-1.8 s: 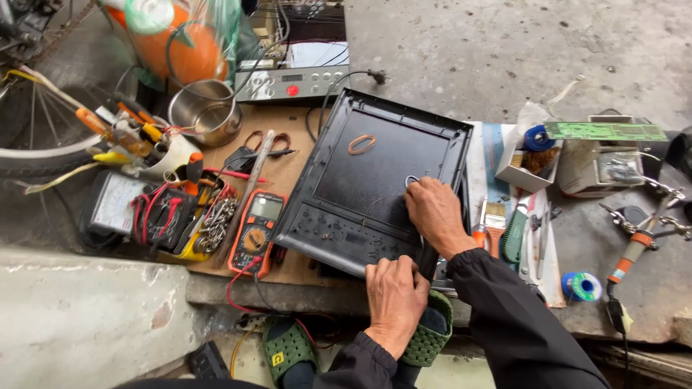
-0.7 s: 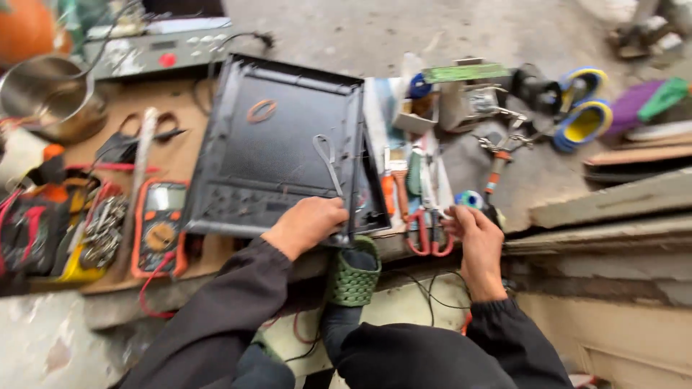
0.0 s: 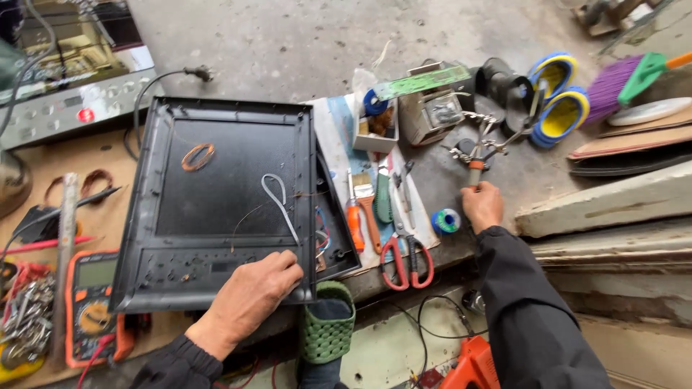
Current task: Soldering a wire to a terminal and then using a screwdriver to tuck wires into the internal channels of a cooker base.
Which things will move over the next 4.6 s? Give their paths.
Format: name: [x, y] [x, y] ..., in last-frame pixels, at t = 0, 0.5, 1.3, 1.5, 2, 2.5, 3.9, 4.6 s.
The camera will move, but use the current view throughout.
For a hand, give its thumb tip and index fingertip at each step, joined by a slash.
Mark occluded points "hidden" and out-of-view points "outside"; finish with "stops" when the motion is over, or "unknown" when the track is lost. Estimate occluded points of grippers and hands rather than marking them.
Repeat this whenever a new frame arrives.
black plastic cooker cover: [220, 203] [206, 220] [206, 220] [206, 220] [206, 220] [205, 222] [205, 228] [204, 228]
orange and grey soldering iron: [475, 178] [381, 273] [393, 288] [393, 287] [393, 272] [372, 267] stops
left hand: [293, 280]/[293, 277] [382, 304]/[387, 287] [399, 299]/[410, 304] [402, 299]/[412, 300] [301, 334]/[316, 326] [254, 313]/[249, 302] [255, 313]/[257, 306] [255, 313]/[255, 306]
right hand: [466, 190]/[471, 195] [395, 299]/[391, 272] [426, 322]/[420, 312] [426, 320]/[420, 269] [421, 275]/[416, 259] [387, 259]/[401, 245] [387, 258]/[397, 243] [384, 257]/[394, 242]

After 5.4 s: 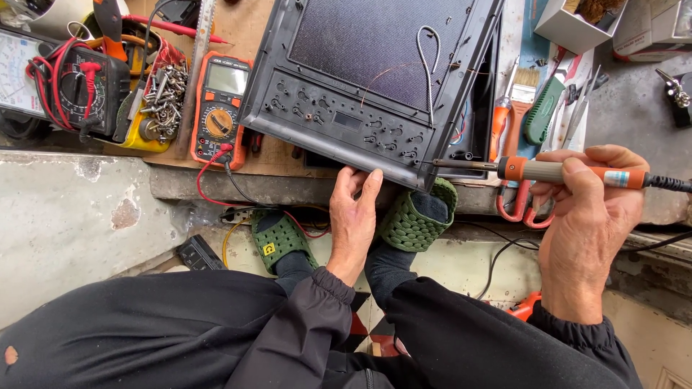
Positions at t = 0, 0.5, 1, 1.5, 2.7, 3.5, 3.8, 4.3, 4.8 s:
black plastic cooker cover: [373, 56] [373, 56] [374, 55] [377, 54] [408, 39] stops
orange and grey soldering iron: [541, 171] [543, 169] [544, 168] [541, 167] [529, 219] [526, 225] [518, 226] [516, 227] [524, 230]
left hand: [378, 177]/[373, 174] [378, 176]/[373, 173] [378, 177]/[373, 172] [378, 175]/[374, 174] [404, 181]/[406, 169] [424, 180]/[426, 167] stops
right hand: [576, 168]/[600, 153] [576, 167]/[598, 152] [576, 163]/[596, 149] [574, 163]/[595, 146] [535, 236]/[560, 221] [530, 240]/[548, 230] [525, 241]/[537, 234] [525, 241]/[538, 236] [534, 244]/[546, 241]

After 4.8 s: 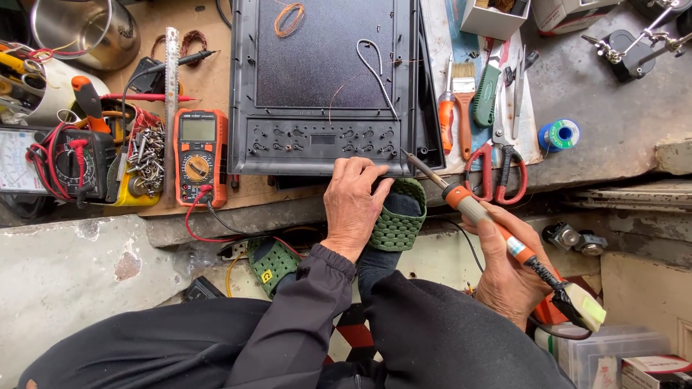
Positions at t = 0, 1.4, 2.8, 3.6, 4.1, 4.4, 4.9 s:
orange and grey soldering iron: [472, 209] [519, 203] [466, 216] [461, 219] [465, 217] [474, 212] [478, 207]
left hand: [390, 182]/[386, 171] [389, 159]/[389, 145] [384, 167]/[383, 156] [386, 168]/[385, 156] [386, 163]/[387, 152] [394, 156]/[396, 147] [407, 148]/[407, 142]
right hand: [483, 219]/[494, 214] [539, 216]/[543, 200] [473, 242]/[482, 218] [470, 238]/[478, 223] [476, 235]/[483, 221] [483, 234]/[493, 213] [488, 228]/[495, 209]

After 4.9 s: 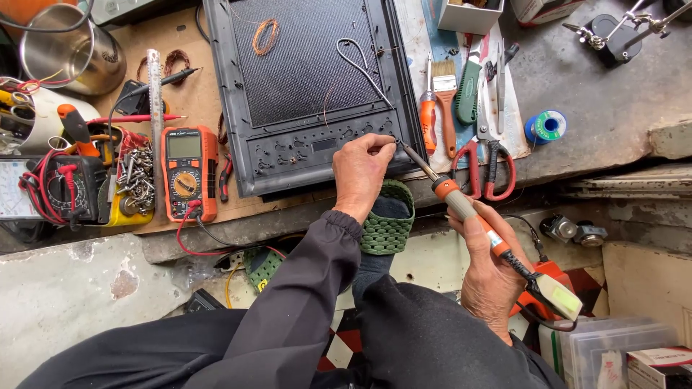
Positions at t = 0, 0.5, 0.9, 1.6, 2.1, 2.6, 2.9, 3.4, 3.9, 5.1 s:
black plastic cooker cover: [306, 71] [304, 71] [306, 71] [304, 70] [305, 72] [298, 80] stops
orange and grey soldering iron: [460, 204] [460, 209] [459, 206] [465, 209] [513, 181] [459, 178] [454, 179] [443, 186] [466, 188] [459, 197]
left hand: [390, 148]/[391, 142] [389, 149]/[391, 142] [387, 149]/[389, 138] [389, 154]/[393, 134] [390, 152]/[388, 147] [358, 172]/[354, 168] [352, 172]/[351, 168] [352, 171]/[352, 167] [352, 180]/[350, 175] [353, 188]/[351, 184]
right hand: [470, 225]/[477, 205] [471, 230]/[478, 210] [467, 230]/[476, 207] [474, 232]/[485, 212] [535, 194]/[548, 182] [479, 185]/[487, 174] [477, 186]/[487, 174] [461, 193]/[472, 183] [492, 192]/[500, 185] [486, 199]/[488, 194]

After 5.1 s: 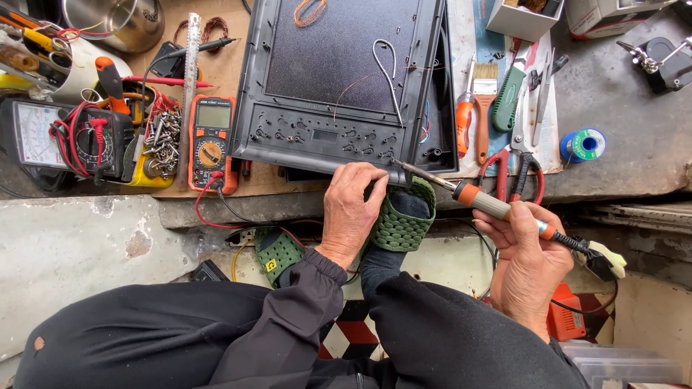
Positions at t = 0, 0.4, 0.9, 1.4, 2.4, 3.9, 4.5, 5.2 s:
black plastic cooker cover: [342, 65] [340, 64] [338, 65] [343, 62] [363, 60] [364, 59] [356, 53] [336, 59]
orange and grey soldering iron: [490, 205] [494, 204] [488, 204] [501, 208] [498, 209] [514, 205] [574, 213] outside
left hand: [383, 182]/[382, 177] [382, 182]/[383, 177] [383, 181]/[384, 177] [374, 180]/[371, 170] [422, 163]/[422, 162] [423, 162]/[423, 161] [406, 159]/[402, 147] [412, 129]/[401, 135]
right hand: [519, 211]/[520, 206] [526, 211]/[528, 206] [522, 209]/[526, 203] [532, 218]/[539, 206] [510, 227]/[526, 213] [528, 225]/[545, 210] [606, 228]/[602, 218] outside

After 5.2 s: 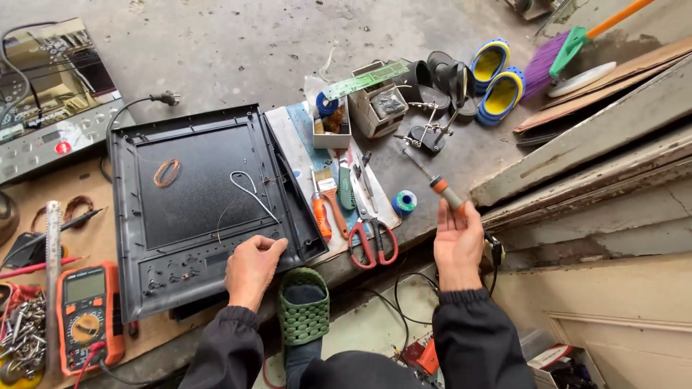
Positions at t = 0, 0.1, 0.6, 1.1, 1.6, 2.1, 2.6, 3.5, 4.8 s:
orange and grey soldering iron: [451, 197] [451, 179] [437, 148] [425, 155] stops
thin copper wire piece: [221, 219] [221, 219] [221, 219] [221, 219] [221, 219] [221, 219] [222, 227] [224, 245] [293, 265]
left hand: [284, 244]/[279, 251] [281, 243]/[278, 252] [281, 249]/[280, 241] [282, 255]/[274, 235] [225, 293]/[232, 284] [198, 268]/[203, 267] [210, 218]/[209, 224] [226, 256]/[219, 257] [280, 276]/[282, 268]
right hand: [469, 202]/[463, 206] [469, 183]/[461, 188] [450, 162]/[436, 154] [451, 179]/[428, 174] [451, 237]/[441, 233] [319, 177]/[303, 168] [315, 172]/[317, 165] [231, 263]/[210, 233] [301, 259]/[295, 257]

